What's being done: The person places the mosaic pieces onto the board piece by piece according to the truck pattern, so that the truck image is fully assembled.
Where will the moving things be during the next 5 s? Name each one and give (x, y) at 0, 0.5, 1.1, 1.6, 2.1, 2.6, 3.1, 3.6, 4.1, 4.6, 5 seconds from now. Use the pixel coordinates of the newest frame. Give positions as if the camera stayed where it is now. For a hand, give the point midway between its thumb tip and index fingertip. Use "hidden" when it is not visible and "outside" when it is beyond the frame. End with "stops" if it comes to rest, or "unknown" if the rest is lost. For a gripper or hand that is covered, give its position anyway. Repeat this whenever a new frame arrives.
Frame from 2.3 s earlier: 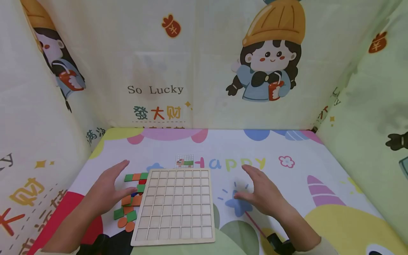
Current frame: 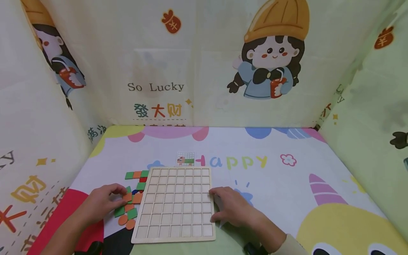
orange square tile: (127, 198) (133, 198) (143, 204) (145, 208) stops
left hand: (125, 201) (130, 202) (141, 207) (144, 211) (147, 213) (148, 213) (143, 204) (137, 203) stops

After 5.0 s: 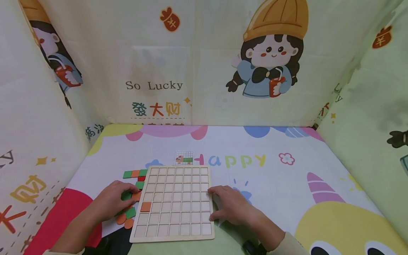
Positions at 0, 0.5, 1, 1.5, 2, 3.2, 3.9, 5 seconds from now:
orange square tile: (136, 196) (137, 194) (145, 194) (152, 200) (153, 201) (155, 206) stops
left hand: (136, 201) (137, 198) (145, 199) (153, 204) (154, 206) (156, 211) (157, 211) (142, 199)

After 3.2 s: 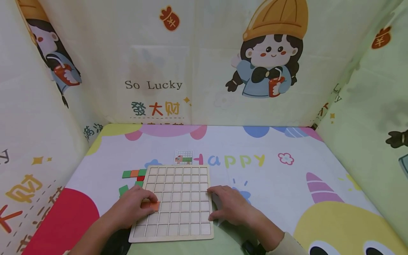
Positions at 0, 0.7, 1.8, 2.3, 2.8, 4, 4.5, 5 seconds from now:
left hand: (155, 211) (156, 211) (141, 198) (135, 200) (135, 200) (135, 201) (135, 199) (141, 199)

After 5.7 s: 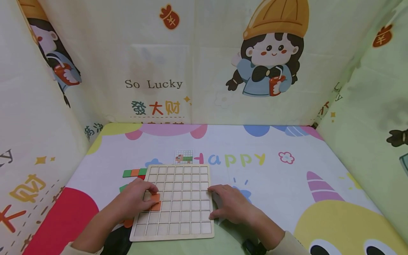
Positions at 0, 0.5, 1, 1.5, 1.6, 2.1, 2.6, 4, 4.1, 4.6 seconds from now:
orange square tile: (156, 198) (162, 201) (165, 203) stops
left hand: (156, 201) (162, 204) (165, 205) (168, 207) (168, 208) (165, 207) (167, 208) (161, 202) (159, 201) (140, 197)

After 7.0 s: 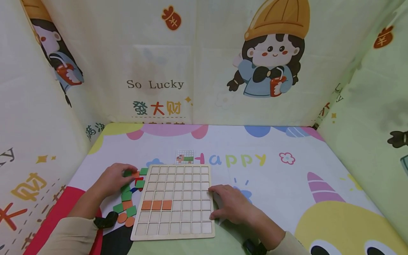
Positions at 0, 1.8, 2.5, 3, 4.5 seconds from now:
orange square tile: (135, 174) (154, 181) (163, 189) (165, 192) (168, 195)
left hand: (134, 177) (153, 184) (163, 192) (165, 195) (168, 196)

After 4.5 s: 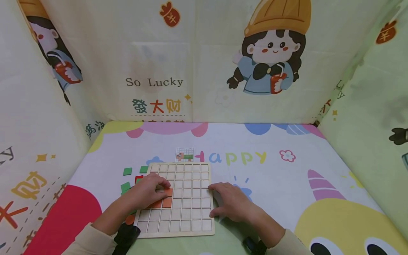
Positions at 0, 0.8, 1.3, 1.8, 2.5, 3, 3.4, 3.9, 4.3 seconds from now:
left hand: (168, 194) (167, 193) (158, 191) (147, 191) (127, 202) (125, 207) (125, 206) stops

